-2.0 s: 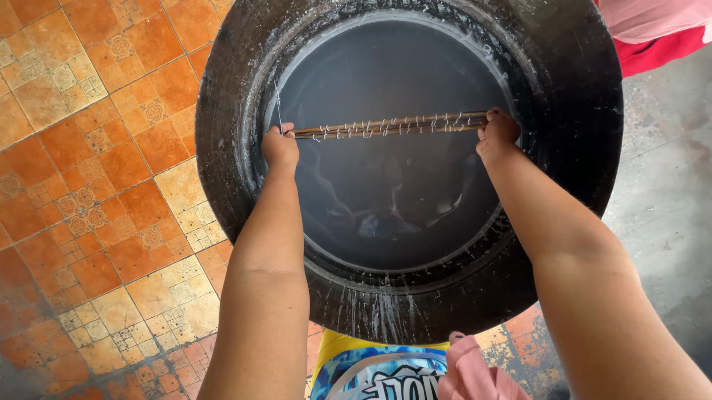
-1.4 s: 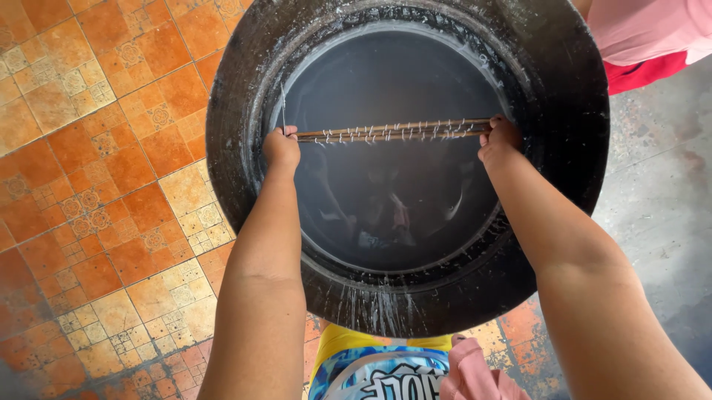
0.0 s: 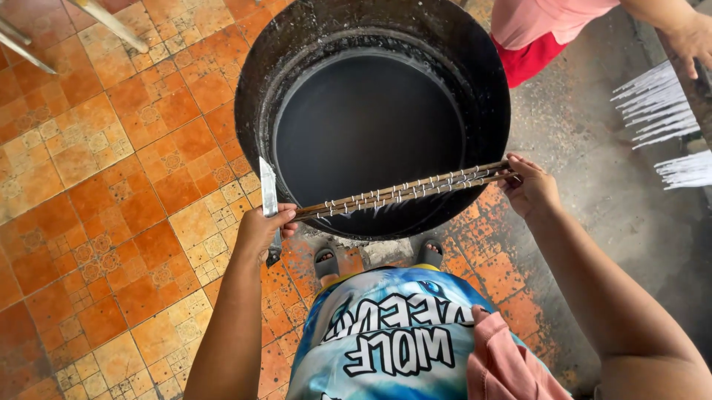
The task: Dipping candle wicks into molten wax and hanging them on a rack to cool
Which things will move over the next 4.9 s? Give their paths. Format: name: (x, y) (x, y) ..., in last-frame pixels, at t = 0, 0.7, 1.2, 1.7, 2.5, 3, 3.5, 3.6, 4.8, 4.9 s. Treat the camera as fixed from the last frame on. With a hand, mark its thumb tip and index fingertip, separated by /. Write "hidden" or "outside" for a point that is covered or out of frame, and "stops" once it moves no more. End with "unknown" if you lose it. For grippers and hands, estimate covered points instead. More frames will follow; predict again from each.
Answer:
bundle of wooden sticks with wicks: (400, 192) (400, 207) (405, 205) (402, 212) (397, 208) stops
single wooden stick with white wicks: hidden hidden hidden (392, 166) (346, 17) (366, 92) (374, 64) (376, 47) (358, 54) (358, 56)
wax-coated knife: (269, 208) (272, 218) (376, 201) (373, 175) (328, 18) (328, 92) (351, 105) (411, 117) (384, 107) (380, 111)
left hand: (293, 213)/(291, 208) (298, 223)/(292, 223) (372, 207)/(370, 199) (360, 179)/(362, 173) (321, 25)/(319, 33) (331, 95)/(325, 91) (349, 113)/(345, 65) (397, 151)/(399, 126) (377, 147)/(375, 121) (366, 153)/(369, 122)
right hand: (510, 157)/(509, 156) (505, 171)/(505, 171) (421, 226)/(423, 195) (417, 232)/(423, 197) (441, 198)/(449, 163) (502, 96)/(492, 74) (500, 105)/(502, 84) (492, 103)/(495, 90) (472, 118)/(476, 113) (477, 118)/(481, 112)

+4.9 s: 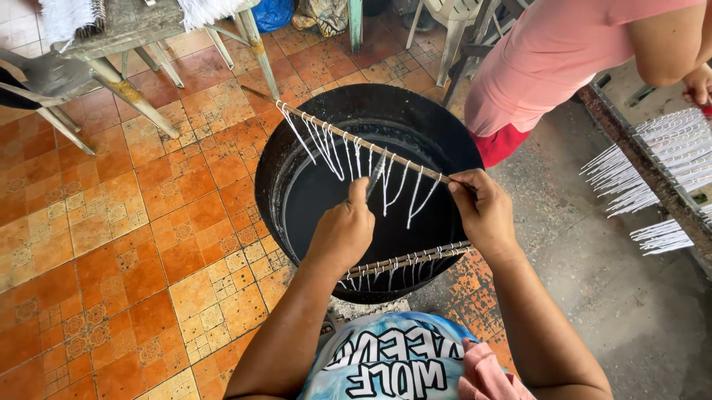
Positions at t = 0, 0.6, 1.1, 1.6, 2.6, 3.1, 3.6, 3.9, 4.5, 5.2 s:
single wooden stick with white wicks: (358, 140) (355, 142) (373, 121) (380, 125) (383, 126) (385, 126) (376, 125) (374, 127) (372, 127) (372, 122)
wax-coated knife: (375, 178) (364, 177) (255, 143) (271, 130) (298, 130) (312, 135) (339, 141) (352, 143) (354, 146) (321, 145)
left hand: (365, 210)/(367, 186) (355, 209)/(361, 178) (251, 188)/(245, 142) (261, 166)/(263, 126) (283, 172)/(289, 129) (293, 179)/(303, 133) (311, 184)/(329, 141) (323, 191)/(340, 144) (323, 195)/(345, 146) (307, 196)/(306, 148)
right hand: (451, 184)/(454, 179) (457, 184)/(457, 180) (483, 165)/(481, 161) (495, 167)/(494, 162) stops

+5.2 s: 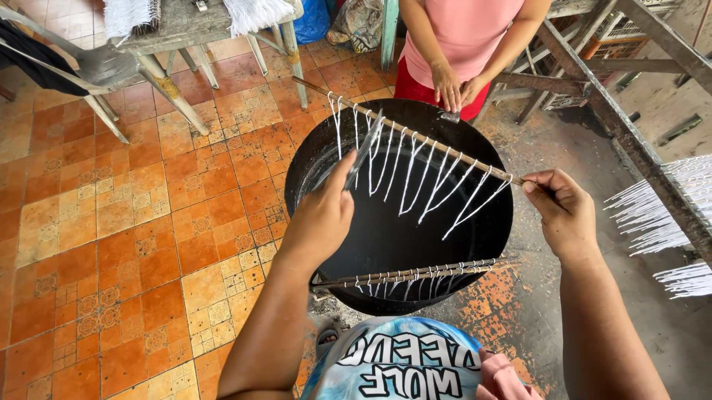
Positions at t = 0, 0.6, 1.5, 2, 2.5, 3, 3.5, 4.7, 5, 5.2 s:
single wooden stick with white wicks: (409, 133) (391, 89) (378, 86) (371, 97) (373, 111) (378, 107) (380, 109) (380, 113) (381, 119) (383, 121)
wax-coated knife: (365, 150) (439, 203) (399, 193) (384, 181) (392, 199) (377, 197) (361, 214) (361, 224) (339, 192) (346, 197)
left hand: (346, 197)/(351, 151) (409, 231)/(430, 208) (374, 226)/(392, 198) (356, 234)/(374, 192) (365, 235)/(386, 206) (355, 241)/(367, 206) (336, 247)/(355, 223) (332, 246)/(357, 223) (306, 234)/(330, 194) (311, 233)/(340, 197)
right hand: (526, 185)/(525, 183) (514, 144)/(513, 140) (498, 131)/(497, 128) (491, 143)/(490, 138) (491, 153)/(487, 150) (502, 151)/(500, 147) (504, 154)/(501, 148) (510, 157)/(511, 153) (508, 162)/(509, 158) (508, 164)/(509, 160)

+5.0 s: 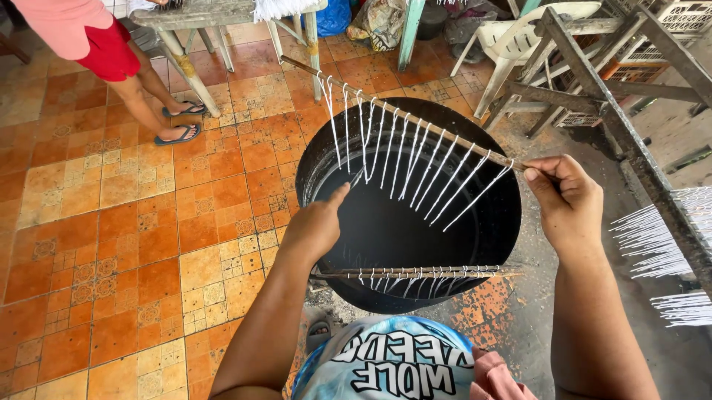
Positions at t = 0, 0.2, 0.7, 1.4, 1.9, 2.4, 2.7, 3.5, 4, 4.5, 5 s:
single wooden stick with white wicks: (405, 114) (406, 116) (407, 121) (419, 114) (422, 121) (434, 124) (425, 147) (410, 159) (401, 154) (391, 153) (384, 151)
wax-coated knife: (354, 182) (359, 189) (353, 149) (337, 189) (336, 130) (328, 195) (325, 148) (363, 148) (379, 156) (396, 167) (423, 181)
left hand: (316, 220)/(344, 184) (321, 221)/(353, 189) (326, 194)/(344, 154) (306, 225)/(331, 190) (299, 173)/(330, 132) (302, 224)/(322, 197) (318, 173)/(319, 154) (365, 174)/(377, 150) (376, 187)/(391, 164) (391, 197)/(406, 176) (412, 208)/(429, 187)
right hand: (527, 170)/(529, 166) (527, 172)/(528, 168) (526, 178)/(526, 173) (544, 174)/(545, 169) (544, 180)/(545, 176) (555, 185)/(555, 181) (534, 201)/(534, 198) (514, 207)/(512, 204) (506, 200)/(503, 196) (498, 201)/(495, 196) (489, 199)/(485, 195)

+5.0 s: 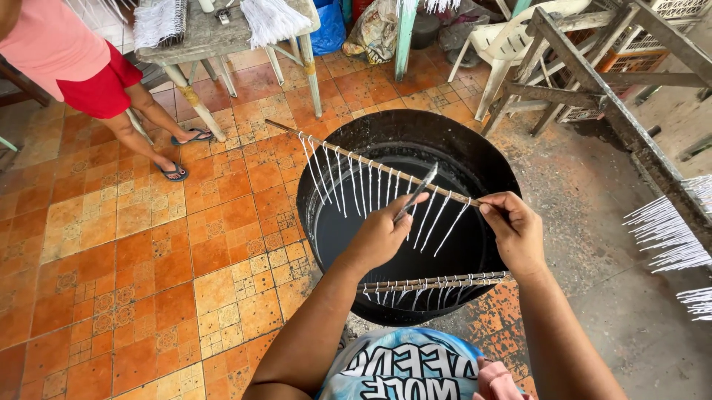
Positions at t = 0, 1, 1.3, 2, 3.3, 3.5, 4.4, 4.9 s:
single wooden stick with white wicks: (376, 166) (372, 143) (376, 130) (400, 124) (397, 125) (395, 126) (383, 125) (406, 129)
wax-coated knife: (416, 192) (300, 154) (231, 134) (327, 122) (360, 135) (344, 135) (249, 90) (291, 78)
left hand: (407, 221)/(422, 198) (312, 188)/(315, 171) (261, 156)/(270, 144) (334, 149)/(339, 111) (368, 162)/(360, 134) (364, 158)/(373, 129) (271, 108)/(274, 98) (284, 103)/(305, 79)
right hand: (484, 205)/(480, 201) (485, 182)/(482, 178) (502, 159)/(501, 157) (528, 150)/(527, 146) (525, 152)/(525, 149) (522, 152)/(520, 151) (518, 151)/(518, 148) (534, 201)/(536, 199)

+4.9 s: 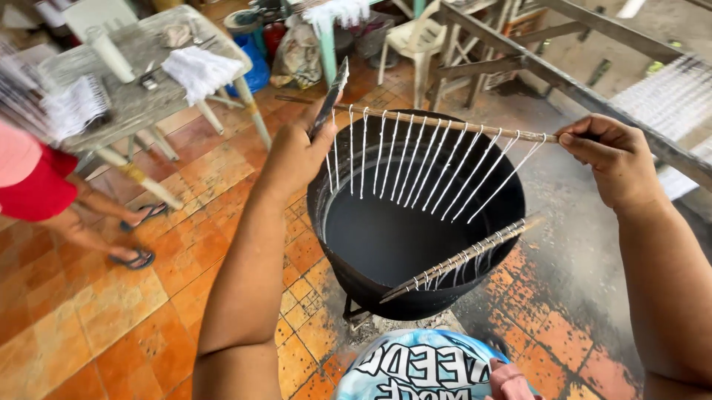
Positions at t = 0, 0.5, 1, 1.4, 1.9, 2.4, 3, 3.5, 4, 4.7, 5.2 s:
single wooden stick with white wicks: (423, 120) (521, 155) outside outside outside outside outside outside outside outside outside
wax-coated knife: (329, 100) (429, 140) (661, 289) outside outside outside outside outside outside outside outside
left hand: (332, 124)/(340, 97) (429, 174)/(445, 130) (655, 334)/(699, 283) outside outside outside outside outside outside outside outside
right hand: (563, 140)/(562, 138) outside outside outside outside outside outside outside outside outside outside

